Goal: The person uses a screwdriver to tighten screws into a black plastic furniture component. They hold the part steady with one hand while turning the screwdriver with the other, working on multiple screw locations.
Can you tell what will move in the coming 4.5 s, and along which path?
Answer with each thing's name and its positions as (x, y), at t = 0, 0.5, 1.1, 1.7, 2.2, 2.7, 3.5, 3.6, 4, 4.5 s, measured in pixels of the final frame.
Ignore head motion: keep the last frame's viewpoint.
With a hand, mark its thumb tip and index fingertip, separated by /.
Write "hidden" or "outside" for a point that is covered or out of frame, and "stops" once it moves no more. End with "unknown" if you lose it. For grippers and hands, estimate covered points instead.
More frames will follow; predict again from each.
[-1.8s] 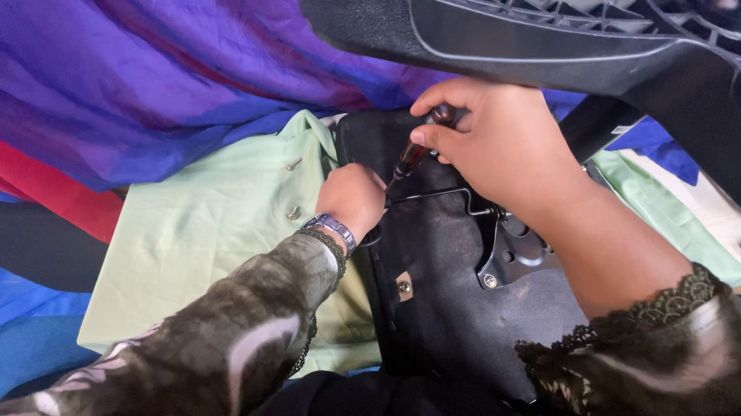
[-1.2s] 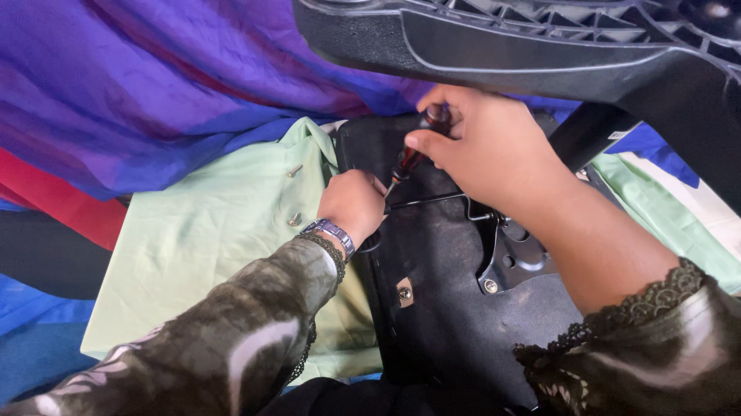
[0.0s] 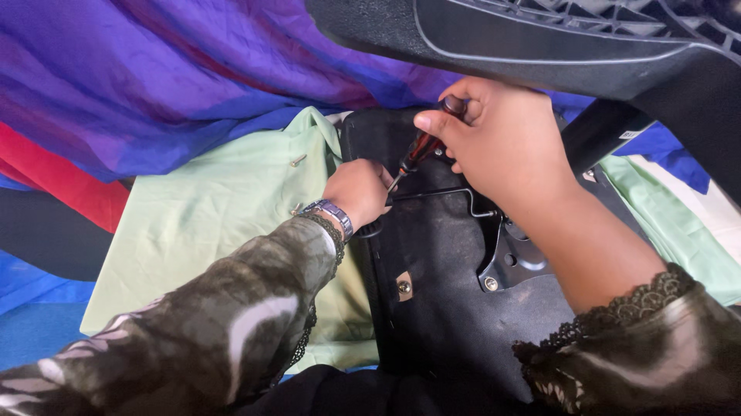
left hand: (383, 198)/(386, 189) (374, 184)/(376, 188) (377, 189)/(385, 189) (380, 193)/(385, 191) (385, 186)/(383, 187) (379, 183)/(382, 186) (375, 188)/(380, 190) (377, 188)/(380, 190) stops
right hand: (421, 120)/(446, 117) (445, 138)/(438, 106) (420, 132)/(428, 96) (424, 126)/(438, 119) (413, 124)/(453, 125) (435, 140)/(438, 107) (437, 141)/(448, 109) (450, 149)/(451, 107) (431, 132)/(445, 123) (429, 141)/(430, 109)

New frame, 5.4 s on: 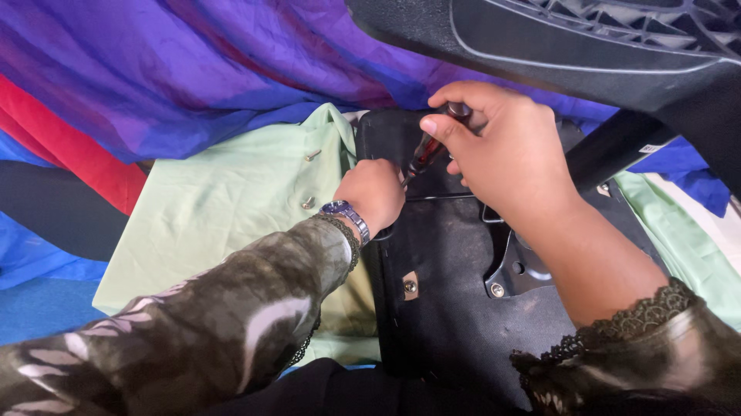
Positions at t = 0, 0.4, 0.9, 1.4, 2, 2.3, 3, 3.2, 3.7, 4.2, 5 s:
red and black handled screwdriver: (427, 148) (432, 146) (439, 147) (433, 150) (439, 145) stops
left hand: (398, 183)/(393, 184) (392, 184)/(395, 186) (389, 186)/(393, 189) (388, 179)/(393, 187) (389, 188)/(386, 196) (387, 194)/(380, 199) (390, 194)/(381, 198) (391, 197)/(381, 199) (387, 201)/(380, 200) (385, 193)/(379, 199) (389, 194)/(382, 198)
right hand: (428, 128)/(436, 107) (440, 131)/(444, 105) (450, 126)/(445, 100) (432, 132)/(443, 107) (442, 104)/(454, 64) (437, 127)/(443, 103) (444, 135)/(453, 108) (451, 138)/(451, 114) (445, 121)/(456, 107) (437, 119)/(450, 113) (430, 119)/(445, 90)

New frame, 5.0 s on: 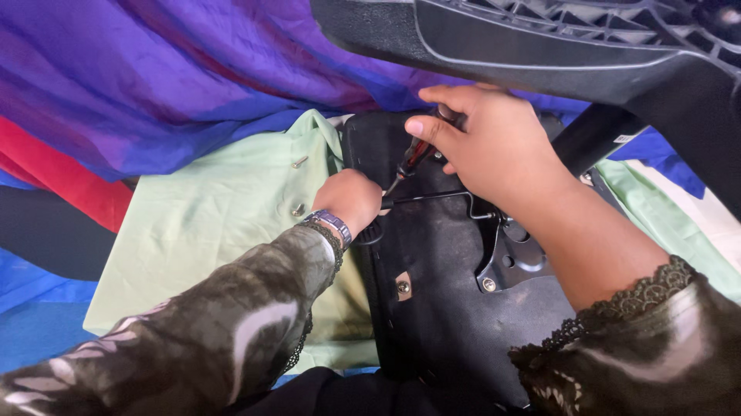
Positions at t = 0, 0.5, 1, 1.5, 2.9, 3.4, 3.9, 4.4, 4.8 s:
red and black handled screwdriver: (417, 150) (415, 153) (412, 148) (414, 152) (420, 150) (415, 153) (418, 150) (428, 148) (432, 144)
left hand: (375, 197)/(368, 202) (373, 188)/(366, 198) (375, 189)/(371, 197) (376, 181)/(378, 191) (368, 185)/(382, 189) (366, 186)/(381, 188) (369, 185)/(381, 188) (384, 200)/(376, 201) (389, 201)/(384, 189)
right hand: (405, 122)/(418, 94) (422, 137)/(417, 107) (416, 126)/(423, 88) (423, 137)/(429, 107) (418, 127)/(432, 111) (425, 136)/(415, 98) (421, 124)/(413, 107) (432, 123)/(436, 111) (451, 118)/(455, 97)

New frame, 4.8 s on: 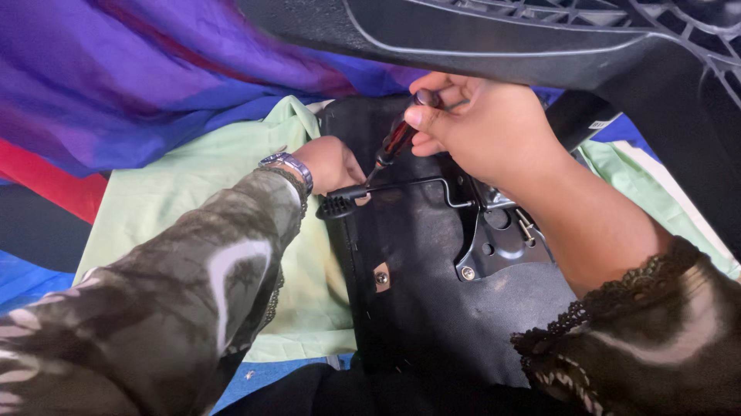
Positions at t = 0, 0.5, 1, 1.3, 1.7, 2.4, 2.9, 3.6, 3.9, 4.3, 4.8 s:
right hand: (411, 113)/(417, 92) (398, 124)/(421, 123) (404, 126)/(420, 108) (413, 111)/(411, 83) (394, 127)/(431, 127) (390, 125)/(417, 125) (395, 119)/(403, 88) (401, 123)/(405, 99) (398, 120)/(430, 130) (403, 111)/(401, 72) (388, 115)/(419, 93)

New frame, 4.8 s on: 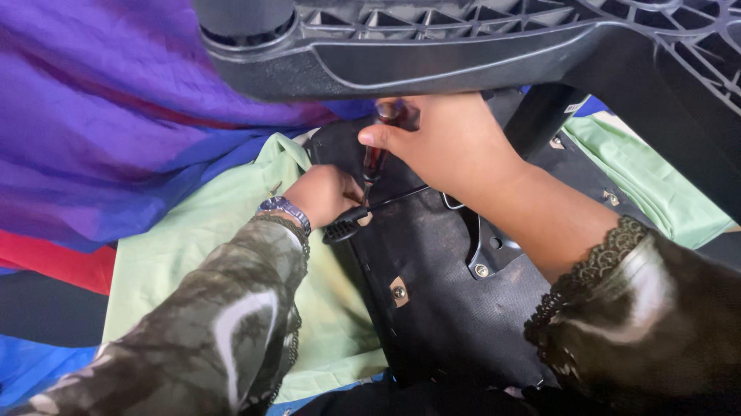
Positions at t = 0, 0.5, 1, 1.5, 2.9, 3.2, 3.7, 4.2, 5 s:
red and black handled screwdriver: (374, 153) (375, 150) (380, 155) (373, 158) (388, 159) (391, 159) (376, 163) stops
right hand: (363, 139)/(389, 113) (373, 129)/(407, 122) (366, 136)/(390, 107) (382, 146)/(370, 120) (378, 137)/(406, 139) (384, 135)/(422, 145) (382, 154)/(389, 124) (353, 143)/(405, 147) (380, 147)/(373, 126)

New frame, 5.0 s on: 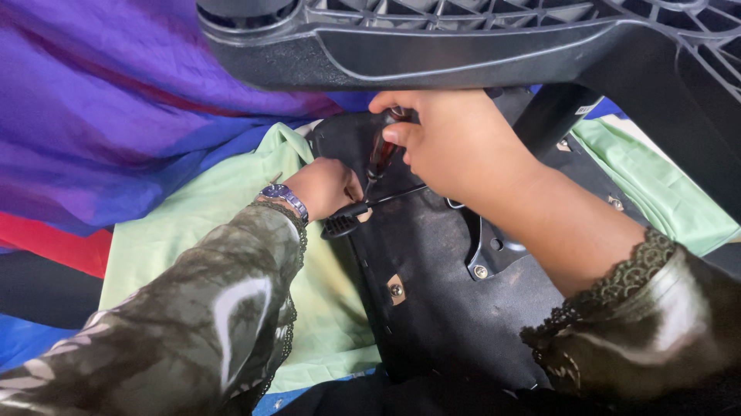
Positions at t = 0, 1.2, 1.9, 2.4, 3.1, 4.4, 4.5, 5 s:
right hand: (390, 139)/(383, 118) (397, 145)/(386, 126) (389, 134)/(366, 96) (377, 139)/(388, 118) (376, 131)/(380, 114) (375, 133)/(381, 114) (389, 139)/(381, 99) (385, 141)/(393, 125)

